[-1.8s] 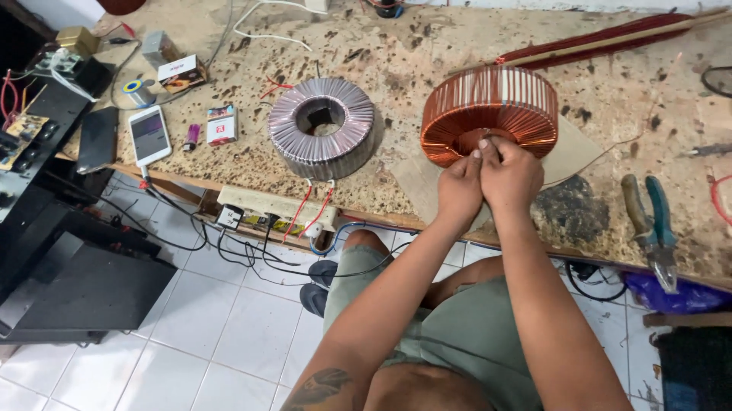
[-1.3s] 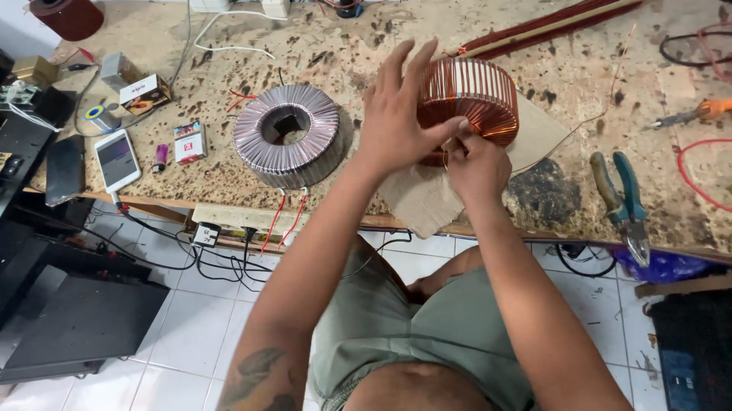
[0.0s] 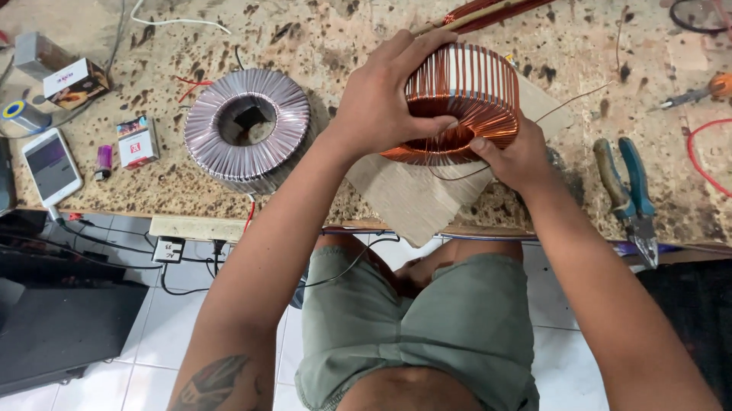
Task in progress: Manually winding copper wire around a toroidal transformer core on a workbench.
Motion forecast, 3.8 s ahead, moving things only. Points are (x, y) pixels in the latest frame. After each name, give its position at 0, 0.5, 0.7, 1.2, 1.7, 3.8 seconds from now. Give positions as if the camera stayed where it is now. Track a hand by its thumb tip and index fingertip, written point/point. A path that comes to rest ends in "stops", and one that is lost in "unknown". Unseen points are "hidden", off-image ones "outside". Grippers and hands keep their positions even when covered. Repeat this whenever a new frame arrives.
copper-wound toroidal core: (453, 104) (465, 92) (466, 105) (456, 105) (453, 104) (439, 100)
loose copper wire strand: (555, 111) (555, 111) (555, 111) (555, 111) (573, 124) (555, 143)
left hand: (452, 120)/(449, 34) (485, 98)/(477, 9) (477, 115)/(462, 24) (454, 116)/(446, 35) (457, 118)/(449, 31) unknown
right hand: (474, 140)/(472, 117) (487, 121)/(485, 121) (481, 130)/(478, 121) (499, 130)/(490, 94) (440, 150)/(446, 133) (432, 153)/(432, 144)

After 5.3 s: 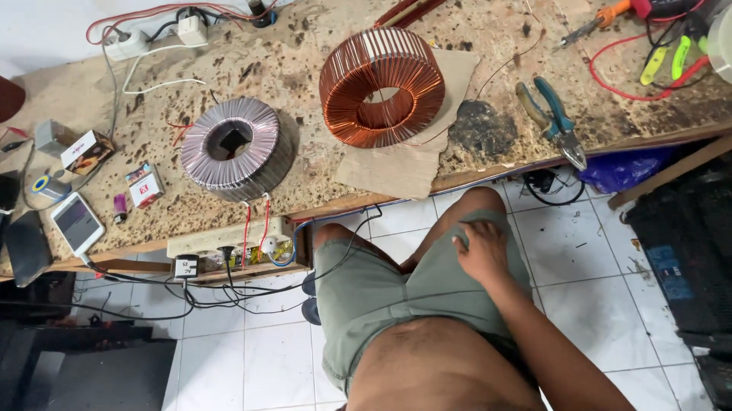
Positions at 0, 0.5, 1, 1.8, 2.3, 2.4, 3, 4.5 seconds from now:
blue-handled pliers: (554, 123) (554, 123) (554, 123) (554, 123) (557, 115) (533, 176) (394, 123) (391, 109)
right hand: (455, 240)/(462, 228) (438, 241)/(440, 234) (435, 243)/(435, 235) (547, 135)/(575, 109) (563, 137)/(556, 136) (549, 173)/(519, 176) (393, 136)/(389, 131) (387, 117)/(386, 123)

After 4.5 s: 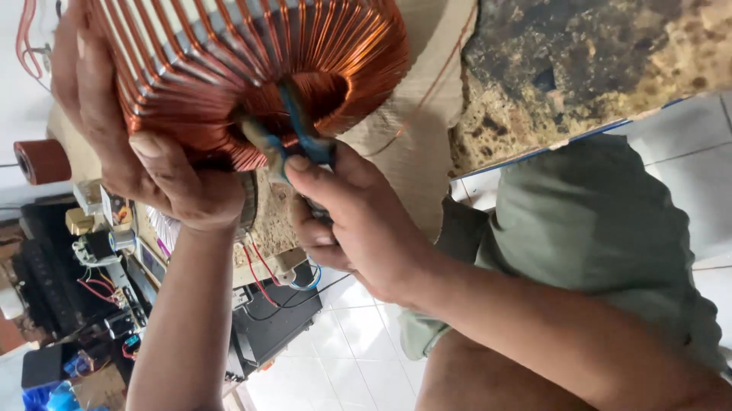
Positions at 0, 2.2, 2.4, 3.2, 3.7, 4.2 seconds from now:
copper-wound toroidal core: (257, 69) hidden hidden hidden (268, 78) (250, 70)
blue-handled pliers: (292, 143) (316, 131) (307, 146) (282, 155) (306, 128) (292, 135)
right hand: (290, 168)/(296, 174) (323, 146)/(340, 129) (323, 154)/(339, 145) (293, 160)/(308, 175) (295, 156)/(294, 178) (295, 153)/(284, 181)

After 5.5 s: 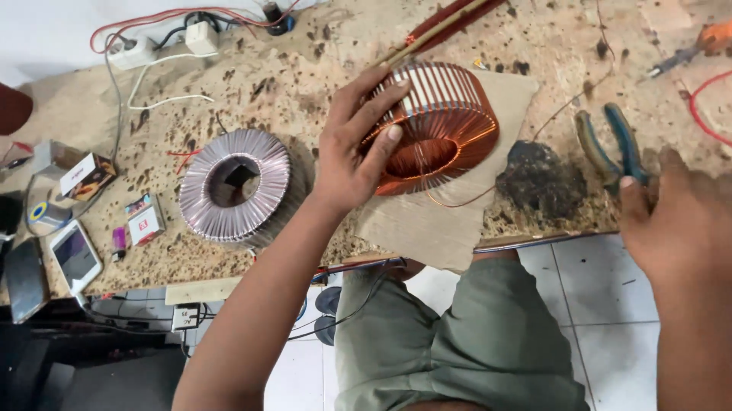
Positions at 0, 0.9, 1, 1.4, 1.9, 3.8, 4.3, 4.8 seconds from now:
copper-wound toroidal core: (429, 128) (418, 121) (416, 120) (415, 115) (428, 113) (400, 109) (402, 114) (400, 106)
blue-handled pliers: (615, 154) (610, 171) stops
wooden shuttle loaded with copper wire: (446, 25) (446, 25) (446, 25) (446, 25) (446, 25) hidden outside (566, 149)
loose copper wire strand: (543, 126) (506, 114) (506, 113) (514, 116) (536, 105) (443, 207) stops
left hand: (395, 128)/(402, 88) (392, 127)/(383, 70) (393, 127)/(369, 61) (393, 126)/(380, 67) (419, 140)/(391, 67) (408, 101)/(380, 35) (411, 106)/(378, 36) (403, 91)/(383, 35)
right hand: (619, 186)/(663, 152) (418, 179)/(420, 155) (423, 181)/(421, 157) (426, 171)/(415, 159) (421, 162)/(417, 167) unknown

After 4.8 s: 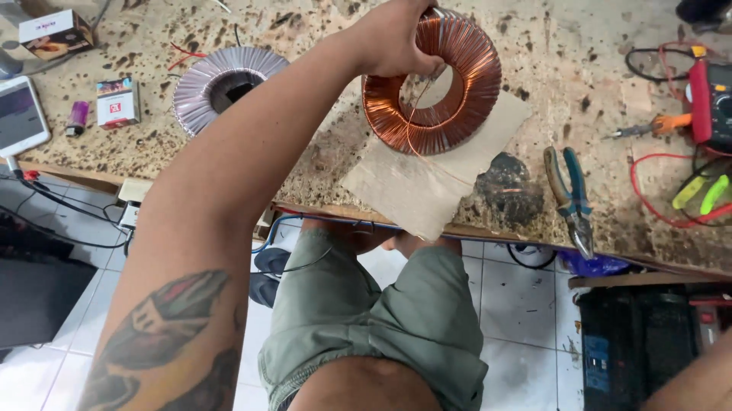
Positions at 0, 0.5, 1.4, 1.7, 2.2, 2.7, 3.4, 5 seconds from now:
copper-wound toroidal core: (431, 82) (429, 89) (441, 99) (444, 95) (447, 91) (448, 106) (450, 92) (443, 77)
wooden shuttle loaded with copper wire: (544, 169) (478, 276) (425, 80) (435, 58) (563, 26) (512, 15) stops
left hand: (441, 69)/(441, 13) (440, 78)/(426, 23) (439, 122)/(446, 35) (430, 125)/(445, 40) (432, 124)/(444, 39) (432, 122)/(448, 38) (437, 125)/(447, 38) (427, 121)/(437, 35)
right hand: (730, 254)/(731, 233) (492, 381)/(476, 351) (472, 43)/(458, 75) (441, 57)/(443, 63) (552, 22)/(577, 29) (487, 76)/(466, 84) (449, 61)/(436, 73) unknown

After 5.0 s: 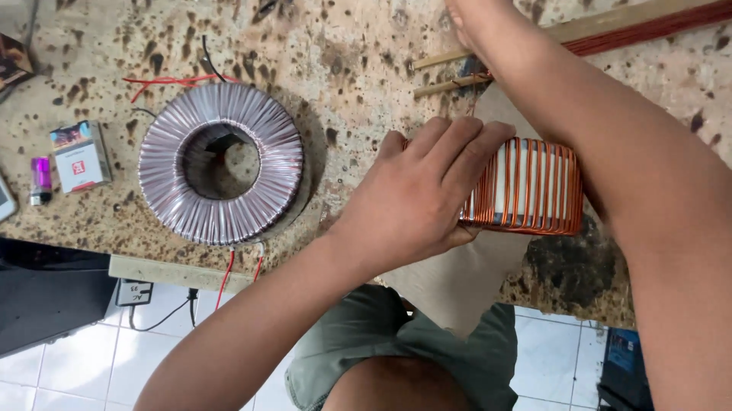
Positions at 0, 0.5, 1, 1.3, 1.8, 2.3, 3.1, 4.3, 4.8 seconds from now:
copper-wound toroidal core: (503, 185) (504, 190) (499, 205) (509, 201) (484, 276) (475, 280) (477, 264) (499, 194) (504, 200)
loose copper wire strand: hidden hidden (466, 127) (484, 116) (552, 151) (581, 165) (626, 163) (600, 88) hidden
left hand: (473, 230)/(500, 133) (467, 237)/(500, 135) (486, 240)/(498, 142) (489, 241)/(494, 145) (481, 301)/(478, 301) (481, 342)/(484, 337) (471, 297)/(481, 292) (481, 241)/(486, 111) (498, 238)/(500, 149)

